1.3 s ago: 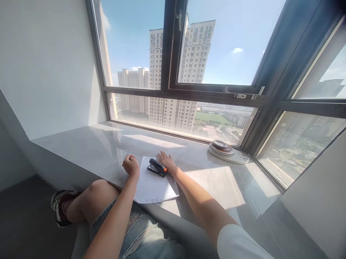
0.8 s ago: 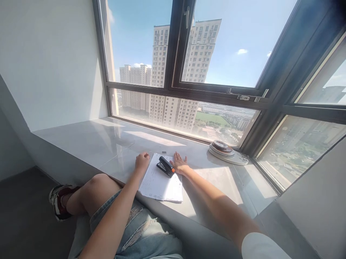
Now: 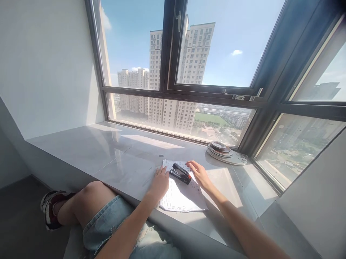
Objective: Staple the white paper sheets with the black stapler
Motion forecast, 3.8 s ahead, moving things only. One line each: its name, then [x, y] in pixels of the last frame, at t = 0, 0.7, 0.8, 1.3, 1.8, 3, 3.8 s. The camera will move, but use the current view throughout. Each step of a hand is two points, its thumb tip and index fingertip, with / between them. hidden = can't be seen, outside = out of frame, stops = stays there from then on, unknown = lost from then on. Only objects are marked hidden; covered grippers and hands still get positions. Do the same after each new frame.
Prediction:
left hand: [167, 177]/[171, 172] [173, 181]/[174, 172] stops
right hand: [189, 165]/[185, 164] [186, 181]/[182, 171] [186, 182]/[182, 172] [186, 182]/[183, 176] [185, 182]/[183, 176] [182, 178]/[180, 172] [191, 171]/[194, 178]

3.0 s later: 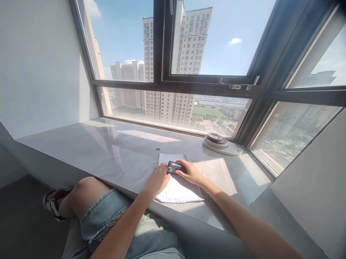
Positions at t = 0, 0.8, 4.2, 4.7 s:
right hand: [178, 171]/[176, 165] [187, 163]/[190, 170] [178, 164]/[185, 171] [178, 164]/[185, 171]

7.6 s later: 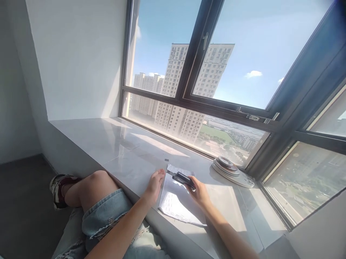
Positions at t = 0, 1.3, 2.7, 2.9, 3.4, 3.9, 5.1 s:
small strip of staples: [167, 160] [167, 160] [167, 160] [167, 160] [167, 160] hidden [172, 171]
left hand: [164, 175]/[165, 170] [173, 180]/[172, 183] [181, 187]/[181, 185] [181, 186]/[180, 186] [165, 156]/[167, 154] [166, 162]/[170, 161] [174, 173]/[177, 171]

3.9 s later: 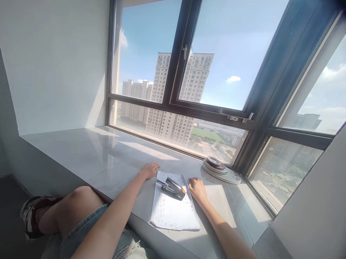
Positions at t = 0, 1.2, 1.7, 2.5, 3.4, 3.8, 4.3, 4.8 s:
left hand: [157, 169]/[161, 168] [165, 180]/[167, 178] [165, 178]/[168, 178] [161, 174]/[164, 173] [164, 188]/[165, 186] stops
right hand: [191, 184]/[190, 181] [187, 181]/[184, 181] [183, 184]/[181, 185] stops

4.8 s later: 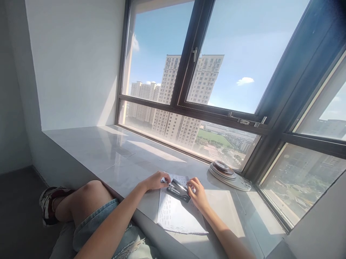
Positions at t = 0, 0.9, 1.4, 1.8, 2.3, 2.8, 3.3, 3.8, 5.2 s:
black stapler: [179, 190] [179, 189] [178, 189] [179, 188] [179, 189] [178, 189] [177, 188] [200, 182] [195, 188]
white paper sheets: [180, 206] [180, 206] [180, 206] [180, 206] [180, 206] [180, 206] [180, 206] [177, 198] [172, 194]
left hand: [169, 186]/[171, 185] [161, 180]/[165, 181] [166, 184]/[171, 183] [168, 183]/[170, 182] [168, 185]/[168, 181] [170, 187]/[169, 182] [168, 181]/[166, 177] [163, 176]/[162, 176] [162, 170]/[164, 166]
right hand: [190, 186]/[187, 187] [182, 191]/[180, 186] [182, 192]/[180, 186] [182, 192]/[180, 186] [182, 191]/[179, 185] [179, 190]/[178, 185] [178, 193]/[178, 182] [204, 185]/[201, 176] [191, 187]/[189, 185]

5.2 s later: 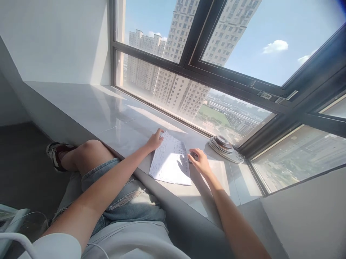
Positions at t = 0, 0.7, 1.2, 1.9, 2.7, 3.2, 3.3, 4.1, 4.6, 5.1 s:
black stapler: [194, 156] [192, 157] [192, 158] [193, 157] [193, 158] [195, 158] [195, 158] [197, 158] [193, 155] [179, 157]
white paper sheets: [171, 159] [171, 159] [171, 159] [171, 156] [171, 157] [171, 157] [170, 157] [172, 159] [173, 162] [179, 170]
left hand: [162, 137]/[164, 133] [164, 137]/[166, 132] [164, 136]/[167, 133] [163, 135]/[165, 131] [163, 135]/[165, 131] [163, 135]/[166, 131] [163, 136]/[166, 131] [161, 139]/[163, 135] [162, 143]/[165, 141] [166, 148]/[170, 145]
right hand: [190, 155]/[188, 153] [190, 161]/[186, 157] [190, 159]/[187, 150] [194, 151]/[197, 159] [190, 153]/[191, 159] [189, 153]/[191, 159] [189, 154]/[190, 158] [187, 155]/[189, 157] [194, 158]/[191, 155] [179, 157]/[178, 151]

